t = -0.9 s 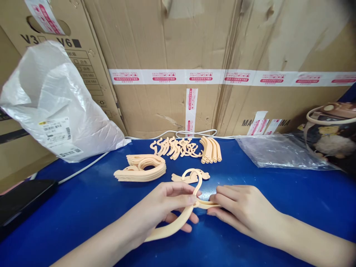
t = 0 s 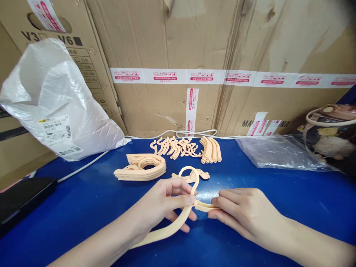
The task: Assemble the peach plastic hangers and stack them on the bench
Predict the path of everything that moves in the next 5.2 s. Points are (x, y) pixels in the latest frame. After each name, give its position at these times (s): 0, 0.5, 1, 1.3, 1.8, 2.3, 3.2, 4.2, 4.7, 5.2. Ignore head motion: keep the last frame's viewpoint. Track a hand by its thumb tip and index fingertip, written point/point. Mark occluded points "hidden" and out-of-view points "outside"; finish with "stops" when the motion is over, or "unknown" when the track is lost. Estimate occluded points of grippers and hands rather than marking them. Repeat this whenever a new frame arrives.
peach hanger arm with large hook: (175, 227) (175, 229) (176, 227) (178, 225) (185, 213) (187, 210) (215, 193) (209, 202) (214, 206) (211, 205)
peach curved hanger arm: (210, 208) (211, 211) (210, 214) (210, 215) (216, 200) (210, 178) (213, 171) (217, 168) (223, 173) (223, 171)
small peach hanger end piece: (189, 180) (189, 180) (189, 180) (189, 180) (189, 180) (189, 180) (189, 180) (182, 186) (190, 198) (193, 203)
left hand: (202, 197)/(197, 199) (204, 198)/(198, 200) (204, 200)/(200, 204) (206, 203)/(202, 210) (206, 213)/(204, 208) (203, 214)/(205, 208) (202, 220)/(197, 178) (174, 181)/(184, 174) (193, 200)/(193, 207) (195, 209)/(190, 216)
right hand: (213, 212)/(218, 215) (212, 216)/(221, 221) (211, 218)/(220, 224) (210, 217)/(223, 225) (212, 209)/(216, 200) (215, 203)/(209, 196) (230, 176)/(223, 181) (215, 206)/(213, 205) (215, 212)/(209, 201) (215, 210)/(205, 201)

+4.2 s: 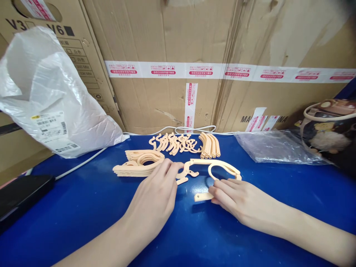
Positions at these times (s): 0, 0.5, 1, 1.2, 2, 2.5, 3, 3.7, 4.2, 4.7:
peach hanger arm with large hook: (209, 196) (214, 199) (211, 198) (210, 202) (212, 203) (212, 205) (212, 206) (211, 209) (213, 201) (213, 195)
peach curved hanger arm: (216, 162) (223, 167) (223, 165) (222, 168) (220, 172) (221, 173) (220, 174) (220, 173) (214, 166) (210, 169)
small peach hanger end piece: (182, 180) (190, 192) (193, 197) (193, 201) (192, 205) (193, 207) (193, 208) (192, 213) (188, 208) (186, 204)
left hand: (174, 176)/(184, 168) (193, 194)/(193, 201) (195, 202)/(190, 209) (194, 204)/(187, 206) (195, 206)/(187, 206) (196, 207)/(186, 210) (195, 207)/(186, 212) (194, 210)/(185, 216) (196, 208)/(188, 214) (192, 201)/(187, 206)
right hand: (215, 199)/(212, 198) (215, 205)/(208, 195) (215, 203)/(204, 195) (214, 206)/(204, 199) (214, 208)/(208, 208) (213, 210)/(214, 212) (214, 213)/(214, 214) (213, 213)/(213, 213) (214, 205)/(210, 194) (220, 177)/(213, 177)

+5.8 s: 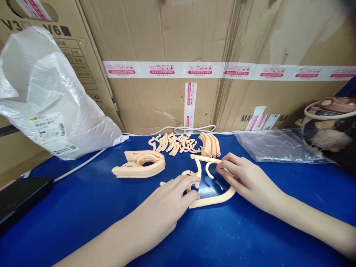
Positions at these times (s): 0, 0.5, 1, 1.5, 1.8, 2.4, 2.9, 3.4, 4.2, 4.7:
peach hanger arm with large hook: (214, 200) (214, 203) (216, 203) (221, 202) (220, 203) (220, 212) (216, 235) (198, 234) (176, 190) (183, 172)
peach curved hanger arm: (212, 160) (217, 159) (219, 158) (218, 160) (214, 163) (206, 185) (220, 204) (216, 212) (195, 202) (189, 198)
small peach hanger end piece: (199, 172) (205, 180) (210, 181) (216, 194) hidden hidden hidden hidden hidden hidden
small peach hanger end piece: (185, 174) (185, 174) (185, 174) (185, 174) (185, 174) (185, 174) (185, 174) (199, 173) (215, 184) (225, 197)
left hand: (171, 201)/(197, 202) (187, 203)/(203, 202) (196, 212)/(207, 207) (196, 215)/(212, 215) (190, 217)/(210, 220) (194, 216)/(217, 214) (197, 220)/(217, 224) (193, 200)/(198, 198) (177, 187)/(185, 186) (175, 183)/(184, 181)
right hand: (223, 171)/(218, 174) (223, 170)/(218, 172) (222, 170)/(216, 169) (218, 172)/(214, 170) (218, 176)/(211, 175) (214, 193)/(208, 189) (211, 185)/(196, 182) (229, 173)/(217, 179) (220, 186)/(214, 187) (221, 184)/(221, 195)

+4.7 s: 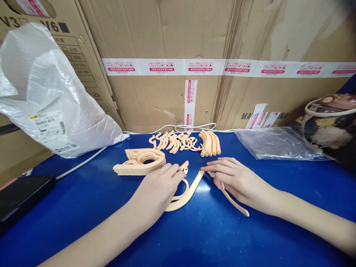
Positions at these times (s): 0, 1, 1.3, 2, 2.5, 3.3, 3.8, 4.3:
peach hanger arm with large hook: (183, 169) (185, 168) (186, 167) (188, 167) (188, 167) (193, 168) stops
peach curved hanger arm: (189, 194) (195, 191) (195, 191) (198, 191) (198, 191) (201, 191) stops
small peach hanger end piece: (225, 193) (226, 163) (226, 168) (214, 169) (218, 176) (221, 180) stops
left hand: (176, 179)/(184, 178) (198, 197)/(196, 198) (195, 196)/(193, 200) (200, 198)/(198, 201) (200, 198)/(201, 198) (200, 198)/(200, 204) (199, 198)/(201, 203) (200, 199)/(205, 200)
right hand: (221, 180)/(221, 191) (224, 168)/(216, 158) (221, 168)/(218, 179) (216, 170)/(212, 178) (212, 181)/(217, 188) (216, 185)/(217, 187) (215, 182)/(220, 191) (218, 185)/(218, 183)

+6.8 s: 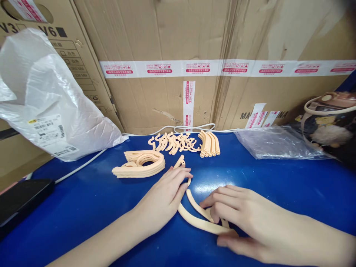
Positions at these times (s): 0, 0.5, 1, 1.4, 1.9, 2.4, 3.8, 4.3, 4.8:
peach hanger arm with large hook: (177, 165) (183, 195) (188, 196) (203, 181) (205, 169) (207, 169) (145, 149) stops
peach curved hanger arm: (202, 225) (213, 196) (212, 193) (205, 212) (203, 204) (206, 202) (143, 164) stops
small peach hanger end piece: (205, 213) (212, 178) (200, 178) (194, 202) (192, 195) (192, 195) (134, 161) stops
left hand: (188, 183)/(195, 180) (173, 188)/(197, 179) (181, 190)/(197, 175) (199, 219)/(199, 178) (204, 219)/(201, 167) (200, 205)/(203, 168) (144, 162)/(148, 148) (146, 161)/(150, 149) (143, 166)/(145, 142)
right hand: (221, 239)/(217, 231) (221, 178)/(215, 181) (215, 205)/(205, 185) (214, 188)/(208, 171) (216, 183)/(220, 189) (217, 188)/(214, 192) unknown

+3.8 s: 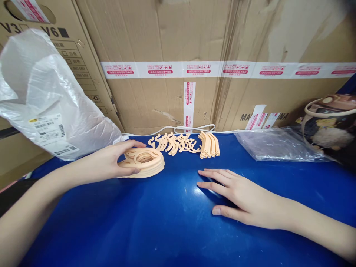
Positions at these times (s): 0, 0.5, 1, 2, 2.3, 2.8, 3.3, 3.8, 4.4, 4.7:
left hand: (144, 163)/(147, 148) (145, 161)/(149, 149) (142, 167)/(145, 143) (126, 153)/(131, 152) (127, 155)/(132, 148) unknown

